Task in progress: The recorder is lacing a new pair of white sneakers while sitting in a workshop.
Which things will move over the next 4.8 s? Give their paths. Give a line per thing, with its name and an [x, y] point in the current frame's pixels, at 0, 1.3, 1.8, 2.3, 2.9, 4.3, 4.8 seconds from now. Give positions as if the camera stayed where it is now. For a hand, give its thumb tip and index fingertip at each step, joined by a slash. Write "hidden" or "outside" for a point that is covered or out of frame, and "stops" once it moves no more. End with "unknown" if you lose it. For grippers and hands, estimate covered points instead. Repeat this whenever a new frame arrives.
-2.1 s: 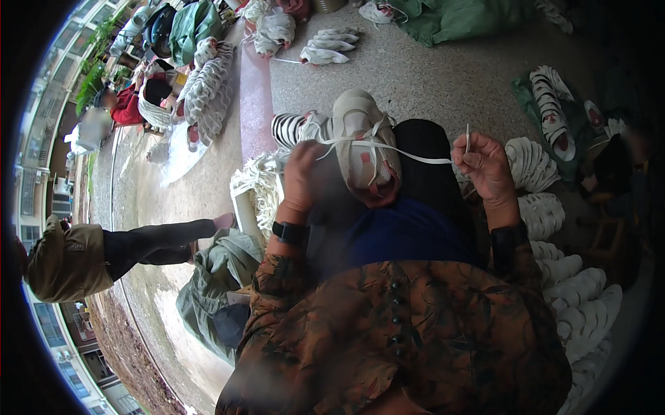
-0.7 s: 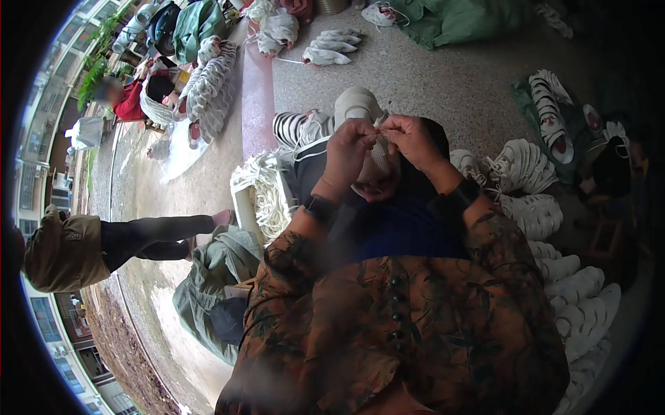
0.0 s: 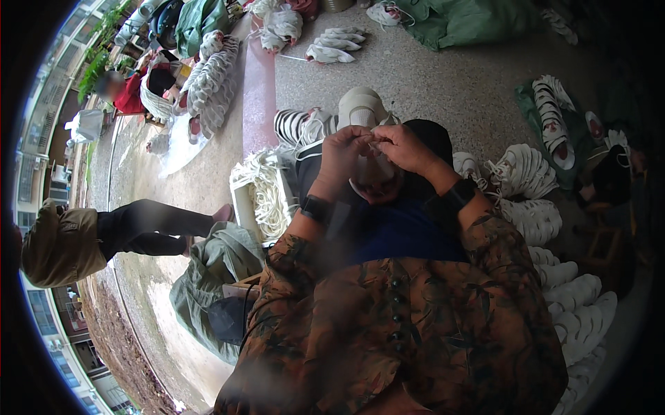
white sneaker with pink lining: [371, 148] [371, 142] [362, 144] [364, 137] [367, 137] [369, 140] [370, 146]
flat white shoelace: [371, 138] [288, 235] [353, 179] [354, 163] [358, 165] [367, 164] [391, 226]
left hand: [368, 139]/[372, 136] [376, 163]/[371, 154] [393, 186]/[397, 175] [393, 183]/[394, 175] [393, 179]/[394, 174] [411, 194]/[386, 202] [414, 266]/[381, 284]

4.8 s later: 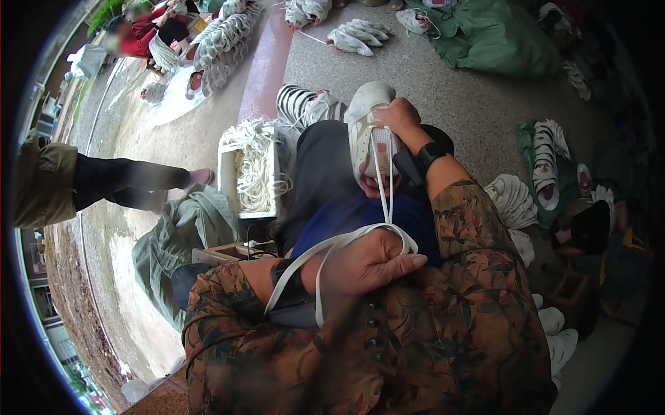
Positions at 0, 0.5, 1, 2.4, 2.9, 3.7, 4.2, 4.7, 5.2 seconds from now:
flat white shoelace: [387, 220] [387, 211] [386, 208] [392, 204] [387, 202] [384, 197] [386, 194] [382, 200] [384, 201]
left hand: [420, 259]/[381, 273] [406, 266]/[397, 253] [408, 259]/[398, 249] [418, 248]/[393, 250] [413, 242]/[389, 248] [410, 239]/[384, 245] [416, 237]/[389, 245] [409, 241]/[382, 243] [414, 241]/[386, 244]
right hand: [373, 112]/[391, 113] [389, 127]/[388, 124] [377, 131]/[376, 130] [369, 126]/[371, 128] [375, 129]/[375, 127] [378, 137]/[379, 135] [377, 134]/[376, 132] [376, 129]/[375, 128] [369, 128]/[373, 128]

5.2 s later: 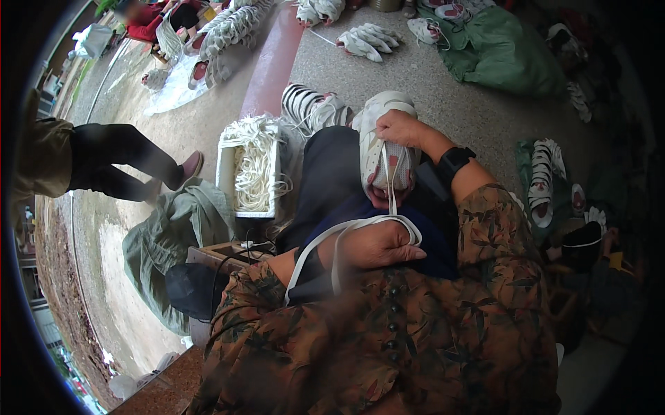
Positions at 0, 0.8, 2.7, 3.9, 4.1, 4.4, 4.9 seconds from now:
flat white shoelace: [392, 214] [401, 217] [384, 149] [389, 138] [388, 142] [392, 139] [391, 137]
left hand: [423, 256]/[395, 257] [425, 278]/[409, 269] [261, 174]/[265, 177] [369, 137]/[363, 131] [384, 152]/[370, 141] [387, 152]/[370, 143] [371, 151]/[374, 141]
right hand: [379, 137]/[383, 138] [402, 164]/[403, 162] [493, 201]/[496, 209] [412, 148]/[409, 139] [405, 153]/[403, 149] [414, 141]/[415, 141] [408, 161]/[400, 149]

